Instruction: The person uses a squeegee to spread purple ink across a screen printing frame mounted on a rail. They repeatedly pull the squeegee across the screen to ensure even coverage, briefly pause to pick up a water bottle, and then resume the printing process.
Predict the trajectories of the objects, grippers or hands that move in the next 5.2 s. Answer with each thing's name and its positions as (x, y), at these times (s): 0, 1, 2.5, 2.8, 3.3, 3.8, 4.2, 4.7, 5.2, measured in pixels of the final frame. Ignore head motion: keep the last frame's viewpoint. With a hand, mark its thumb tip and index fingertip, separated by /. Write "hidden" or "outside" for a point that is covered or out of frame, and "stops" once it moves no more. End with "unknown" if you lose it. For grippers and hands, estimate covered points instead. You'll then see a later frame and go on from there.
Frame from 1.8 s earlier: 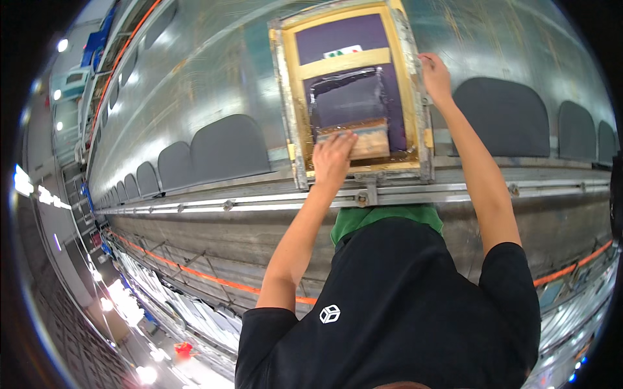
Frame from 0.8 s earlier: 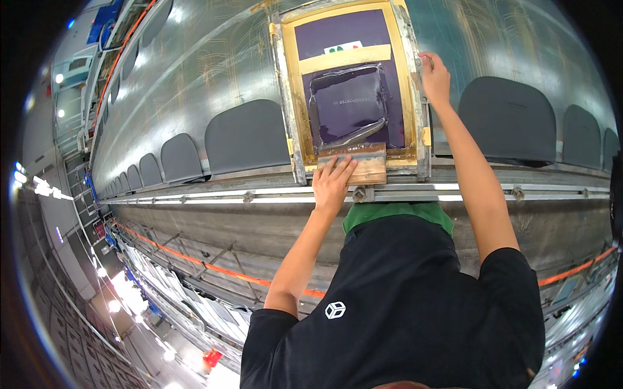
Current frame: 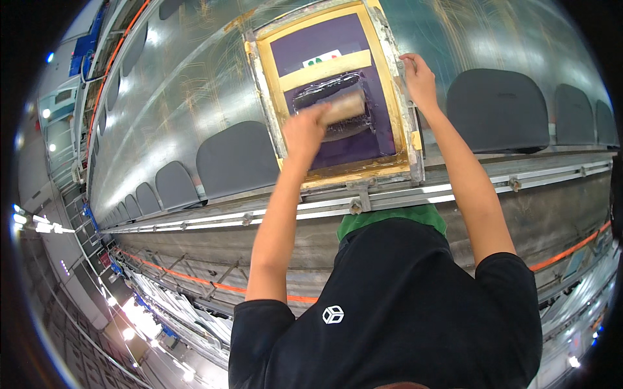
screen printing frame with purple mesh: (333, 97) (332, 96) (236, 133) (235, 131) (233, 133) (248, 129) (186, 161) (181, 162) (181, 163)
wooden squeegee: (333, 109) (345, 153) (238, 163) (232, 144) (234, 148) (251, 185) (203, 198) (190, 210) (175, 170)
left hand: (320, 120)/(328, 107) (336, 163)/(346, 147) (231, 171)/(233, 161) (223, 159)/(224, 145) (225, 156)/(229, 145) (248, 190)/(249, 179) (203, 207)/(199, 195) (190, 215)/(188, 207) (172, 175)/(173, 168)
right hand: (406, 59)/(403, 57) (406, 50)/(402, 48) (276, 101)/(277, 98) (275, 101)/(275, 98) (276, 99)/(278, 95) (287, 88)/(289, 84) (211, 123)/(214, 117) (194, 141)/(196, 137) (196, 142)/(199, 138)

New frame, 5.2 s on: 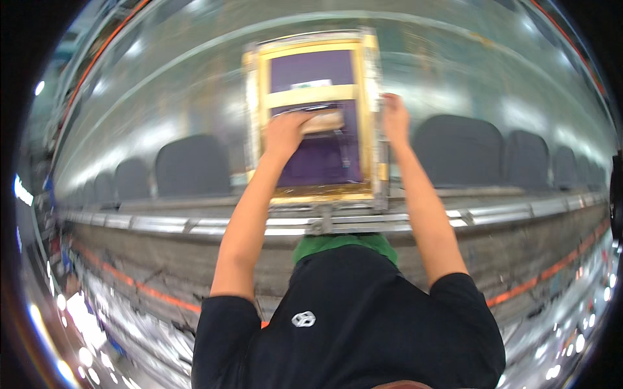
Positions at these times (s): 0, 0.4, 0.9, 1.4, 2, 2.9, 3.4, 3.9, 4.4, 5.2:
screen printing frame with purple mesh: (314, 119) (319, 118) (323, 118) (317, 116) (197, 143) (213, 144) (215, 146) (216, 147) (219, 143) (155, 165)
wooden squeegee: (313, 123) (307, 129) (306, 140) (318, 176) (211, 195) (207, 152) (206, 147) (205, 145) (216, 198) (157, 214)
left hand: (298, 129)/(309, 117) (289, 139)/(300, 126) (289, 148)/(298, 133) (309, 183)/(317, 171) (209, 210)/(208, 191) (197, 158)/(203, 148) (196, 154)/(201, 144) (194, 157)/(199, 145) (216, 210)/(214, 195) (156, 222)/(154, 211)
right hand: (387, 99)/(384, 97) (384, 100)/(382, 97) (384, 100)/(381, 97) (389, 96)/(384, 95) (254, 109)/(254, 104) (260, 120)/(261, 116) (258, 121)/(259, 118) (258, 120)/(258, 118) (262, 109)/(263, 104) (175, 140)/(177, 136)

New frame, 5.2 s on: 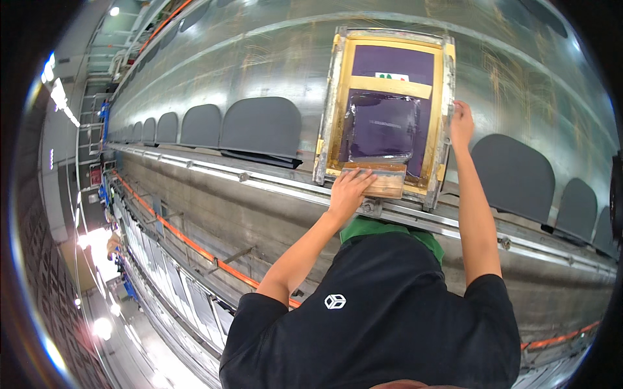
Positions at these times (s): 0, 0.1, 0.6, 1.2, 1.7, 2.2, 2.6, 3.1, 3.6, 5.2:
screen printing frame with purple mesh: (387, 113) (397, 113) (443, 119) (445, 118) (440, 121) (446, 124) (357, 105) (370, 113) (370, 109) (308, 98)
wooden squeegee: (374, 180) (383, 182) (440, 145) (439, 161) (442, 155) (443, 180) (351, 155) (353, 175) (360, 137) (305, 151)
left hand: (361, 190)/(373, 174) (371, 189)/(386, 175) (431, 147)/(442, 140) (430, 162)/(442, 155) (432, 158)/(440, 151) (433, 186)/(441, 172) (341, 158)/(349, 149) (345, 175)/(357, 166) (349, 136)/(362, 130) (296, 157)/(303, 143)
right hand: (458, 105)/(455, 102) (467, 109)/(464, 106) (505, 122)/(502, 119) (506, 122)/(504, 120) (503, 122)/(500, 121) (517, 114)/(515, 104) (434, 93)/(433, 89) (439, 101)/(437, 100) (440, 103)/(438, 101) (380, 78)/(379, 76)

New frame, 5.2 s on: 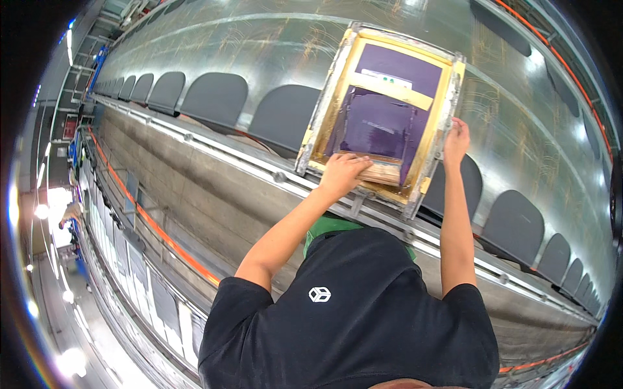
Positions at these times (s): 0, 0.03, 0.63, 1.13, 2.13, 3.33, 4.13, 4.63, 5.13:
screen printing frame with purple mesh: (385, 114) (376, 112) (331, 100) (329, 101) (334, 103) (237, 74) (234, 75) (235, 77) (240, 74)
wooden squeegee: (369, 169) (360, 166) (308, 131) (310, 133) (322, 125) (212, 104) (231, 74) (233, 68) (212, 112)
left hand: (356, 173)/(369, 159) (344, 168)/(356, 155) (299, 130)/(312, 125) (302, 128)/(314, 123) (313, 122)/(323, 119) (201, 106)/(210, 100) (220, 79)/(228, 73) (222, 74)/(230, 68) (204, 117)/(212, 106)
right hand: (456, 122)/(453, 119) (444, 120)/(442, 116) (399, 104)/(400, 102) (399, 103)/(400, 102) (403, 108)/(404, 106) (279, 68)/(280, 67) (278, 68)/(281, 68) (280, 67)/(283, 67) (282, 54)/(287, 53)

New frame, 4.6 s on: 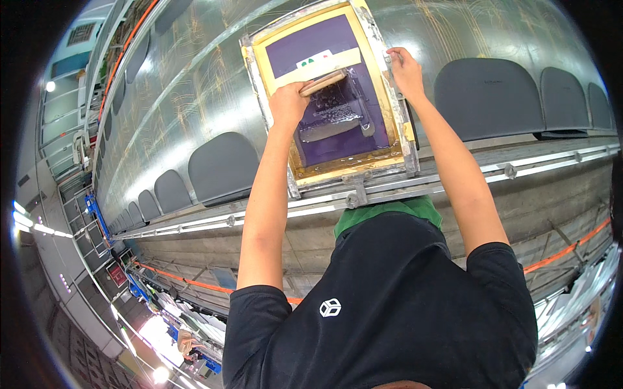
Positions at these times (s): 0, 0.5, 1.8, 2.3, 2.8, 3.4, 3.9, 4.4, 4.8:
screen printing frame with purple mesh: (329, 94) (330, 88) (227, 139) (225, 137) (227, 134) (226, 130) (172, 167) (180, 164) (183, 162)
wooden squeegee: (317, 85) (346, 154) (219, 134) (219, 135) (217, 131) (230, 183) (187, 200) (177, 181) (186, 194)
left hand: (306, 102)/(311, 87) (335, 167)/(342, 148) (213, 147)/(215, 136) (214, 148)/(216, 137) (212, 142)/(215, 131) (229, 193)/(225, 180) (189, 207)/(185, 197) (175, 187)/(176, 180) (183, 196)/(183, 189)
right hand: (393, 53)/(390, 51) (399, 35)/(395, 32) (262, 96)/(265, 93) (260, 98)/(263, 95) (262, 95)/(264, 94) (246, 87)/(247, 83) (191, 138)/(193, 134) stops

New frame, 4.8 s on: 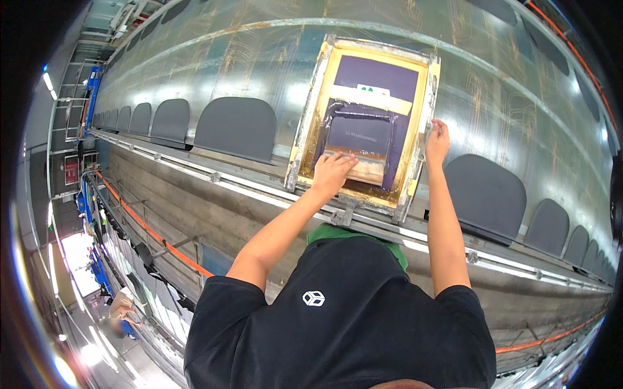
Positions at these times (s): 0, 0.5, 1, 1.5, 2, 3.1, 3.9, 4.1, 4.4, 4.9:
screen printing frame with purple mesh: (368, 122) (369, 119) (369, 119) (315, 102) (282, 100) (277, 102) (277, 106) (263, 100) (218, 93) (200, 97)
wooden squeegee: (353, 166) (362, 163) (368, 150) (315, 159) (259, 146) (264, 102) (259, 145) (254, 146) (215, 132) (182, 132)
left hand: (343, 165)/(356, 156) (353, 162)/(364, 153) (361, 152)/(369, 146) (307, 168)/(316, 155) (254, 154)/(259, 143) (255, 108)/(262, 101) (252, 147)/(260, 137) (246, 151)/(253, 141) (210, 141)/(212, 129) (178, 138)/(181, 129)
right hand: (436, 125)/(434, 122) (437, 124)/(436, 121) (439, 122)/(435, 121) (396, 94)/(396, 91) (333, 87)/(337, 86) (327, 94)/(329, 94) (329, 92)/(332, 90) (325, 82)/(327, 79) (267, 67)/(270, 65) (226, 83)/(229, 81)

